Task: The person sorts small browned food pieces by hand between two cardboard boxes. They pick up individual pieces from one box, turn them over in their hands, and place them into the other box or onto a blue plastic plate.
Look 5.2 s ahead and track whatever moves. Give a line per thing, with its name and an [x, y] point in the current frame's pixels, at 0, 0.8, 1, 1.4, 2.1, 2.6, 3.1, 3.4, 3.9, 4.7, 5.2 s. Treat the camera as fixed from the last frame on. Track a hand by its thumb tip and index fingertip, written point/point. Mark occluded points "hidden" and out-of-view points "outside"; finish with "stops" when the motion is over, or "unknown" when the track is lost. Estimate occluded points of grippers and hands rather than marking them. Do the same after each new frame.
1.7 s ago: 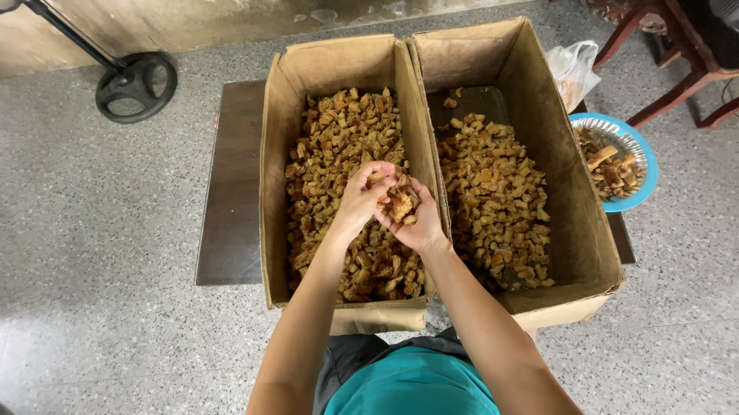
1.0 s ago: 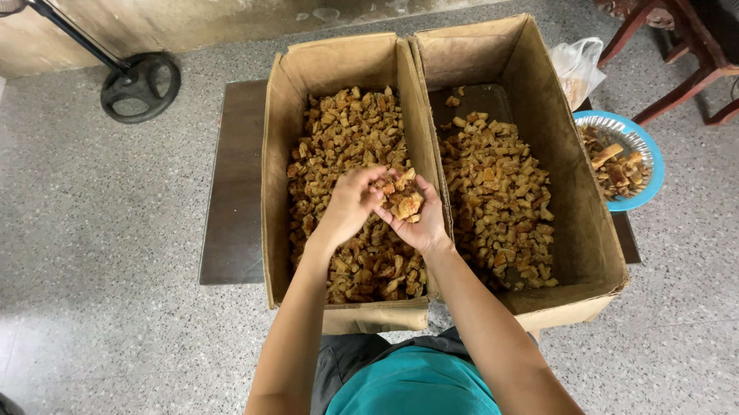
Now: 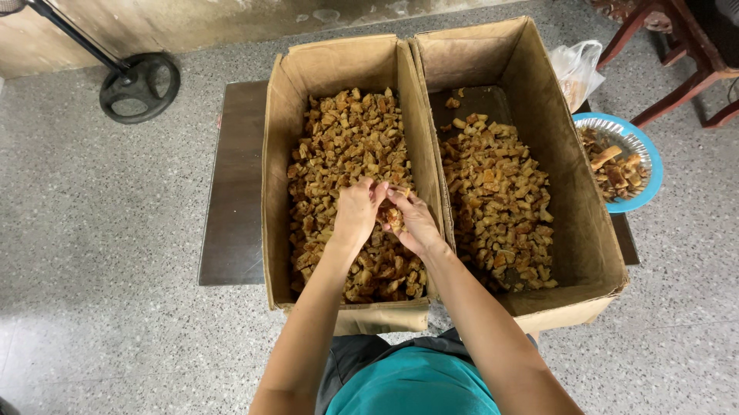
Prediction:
handful of browned food pieces: [393, 216] [397, 211] [401, 205] [407, 205] [400, 204] [396, 213] [394, 212] [398, 211] [402, 206] hidden hidden
left hand: [385, 184]/[376, 198] [371, 173]/[376, 179] [351, 181]/[362, 177] [364, 237]/[373, 229] [385, 196]/[387, 181] [387, 199]/[376, 171] [377, 200]/[378, 177] [367, 188]/[374, 177] [393, 206]/[390, 181] [379, 207]/[375, 187] [367, 197]/[375, 191]
right hand: [391, 191]/[386, 189] [413, 175]/[380, 181] [424, 174]/[392, 176] [432, 174]/[403, 177] [412, 175]/[396, 179] [391, 191]/[388, 185] [393, 189]/[385, 191] [406, 180]/[387, 189] [409, 182]/[389, 184] [553, 123]/[547, 141] [396, 196]/[391, 180]

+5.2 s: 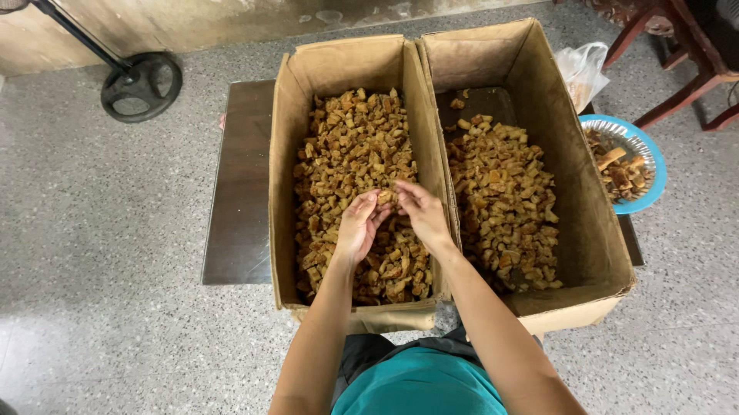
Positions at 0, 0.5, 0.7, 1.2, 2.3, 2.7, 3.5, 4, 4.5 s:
reddish-brown food piece: [385, 197] [386, 198] [387, 199] [391, 201] [393, 201] [416, 205] hidden hidden hidden
left hand: [370, 196]/[378, 191] [372, 197]/[379, 188] [373, 199]/[380, 187] [388, 208]/[384, 184] [388, 202]/[388, 194] [405, 248]/[399, 232] [374, 204]/[371, 181] [372, 191]/[364, 169] [362, 186]/[363, 171]
right hand: [399, 195]/[394, 180] [396, 206]/[394, 190] [397, 206]/[395, 190] [400, 199]/[393, 188] [420, 185]/[396, 192] [430, 178]/[407, 187] [408, 180]/[396, 176] [398, 185]/[390, 180] [405, 186]/[395, 182]

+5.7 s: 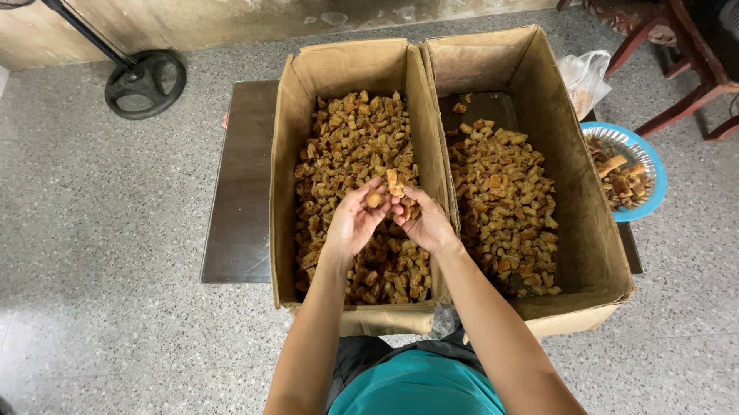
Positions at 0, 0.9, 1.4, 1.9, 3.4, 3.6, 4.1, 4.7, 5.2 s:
handful of browned food pieces: [395, 197] [398, 205] [393, 209] [407, 203] [406, 205] [405, 207] [417, 203] [411, 208] [408, 208]
left hand: [366, 187]/[382, 180] [374, 181]/[376, 183] [382, 184]/[391, 192] [367, 184]/[372, 168] [371, 187]/[376, 181] [392, 196]/[397, 182] [383, 231]/[380, 208] [371, 200]/[379, 180] [389, 195]/[391, 184]
right hand: [406, 187]/[399, 188] [409, 181]/[396, 192] [397, 195]/[390, 194] [415, 187]/[410, 189] [409, 186]/[394, 184] [422, 178]/[396, 183] [420, 184]/[415, 184] [417, 187]/[407, 186] [412, 188]/[397, 182]

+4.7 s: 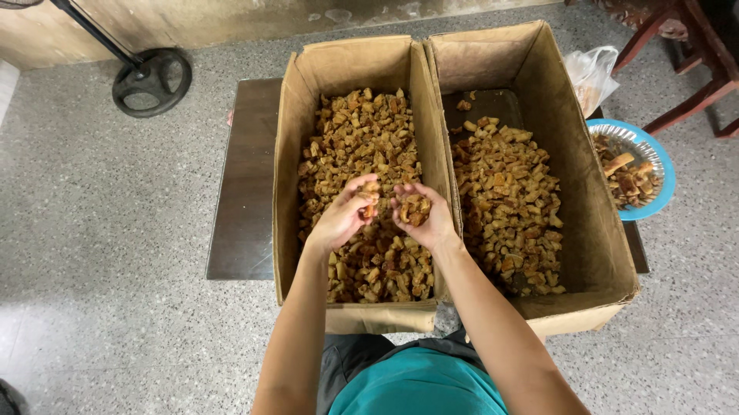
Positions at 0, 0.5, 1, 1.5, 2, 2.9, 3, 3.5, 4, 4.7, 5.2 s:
handful of browned food pieces: [413, 207] [410, 207] [407, 210] [404, 214] [405, 210] [421, 194] [430, 190] [486, 161] hidden hidden hidden
left hand: [373, 200]/[381, 180] [391, 195]/[393, 183] [383, 196]/[385, 178] [393, 190]/[387, 189] [360, 182]/[375, 183] [404, 182]/[406, 172] [420, 183]/[420, 170] [463, 161]/[475, 163] [389, 173]/[390, 168] [391, 262]/[371, 228] [375, 188]/[392, 180]
right hand: [419, 186]/[410, 185] [414, 188]/[399, 182] [406, 188]/[399, 184] [398, 193]/[393, 190] [400, 194]/[399, 188] [438, 181]/[416, 178] [441, 175]/[421, 176] [520, 144]/[493, 150] [471, 149]/[465, 150] [414, 192]/[414, 195] [413, 181]/[393, 183]

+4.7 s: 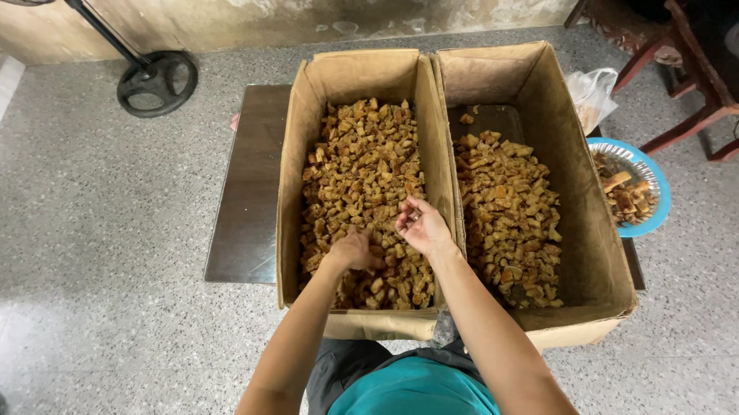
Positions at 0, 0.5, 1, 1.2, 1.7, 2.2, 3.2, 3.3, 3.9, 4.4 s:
handful of browned food pieces: hidden [383, 209] [398, 209] [401, 207] [401, 207] [395, 211] [393, 214] [394, 214] [396, 211] [404, 210]
left hand: [385, 266]/[366, 232] [373, 192]/[389, 185] [347, 180]/[359, 183] [376, 202]/[381, 197] [385, 202]/[376, 188] [388, 206]/[384, 197] [384, 198]/[384, 203] [381, 197]/[389, 203] [379, 194]/[382, 189] [372, 188]/[372, 182]
right hand: [410, 197]/[410, 201] [410, 186]/[390, 188] [424, 184]/[392, 187] [425, 185]/[396, 184] [411, 185]/[397, 187] [393, 196]/[390, 198] [393, 197]/[388, 201] [398, 194]/[389, 198] [392, 195]/[385, 193] [403, 192]/[402, 192]

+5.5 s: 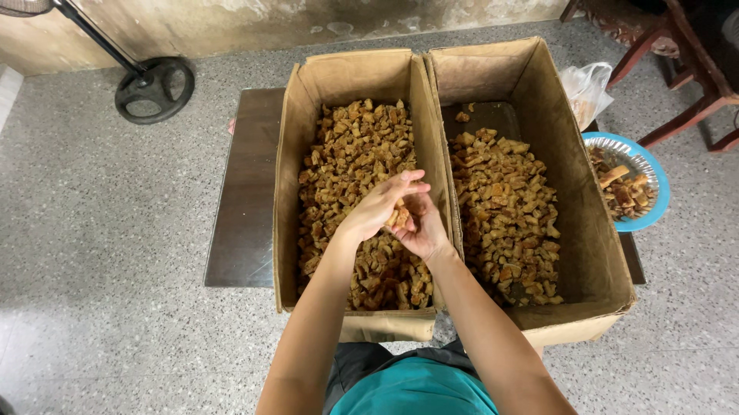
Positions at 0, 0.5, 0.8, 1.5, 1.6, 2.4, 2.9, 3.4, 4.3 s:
handful of browned food pieces: [402, 214] [401, 199] [407, 204] [408, 206] [409, 207] [407, 206] [501, 183] hidden hidden
left hand: [402, 176]/[421, 176] [390, 181]/[392, 164] [402, 189]/[405, 168] [370, 172]/[372, 168] [372, 181]/[377, 166] [372, 179]/[374, 155] [408, 199]/[394, 173] [418, 223]/[402, 192] [379, 189]/[395, 191]
right hand: [422, 189]/[395, 191] [418, 186]/[394, 184] [429, 182]/[399, 187] [426, 181]/[405, 188] [422, 185]/[404, 186] [421, 181]/[399, 185] [520, 164]/[499, 168] [560, 129]/[548, 145] [427, 188]/[417, 189]

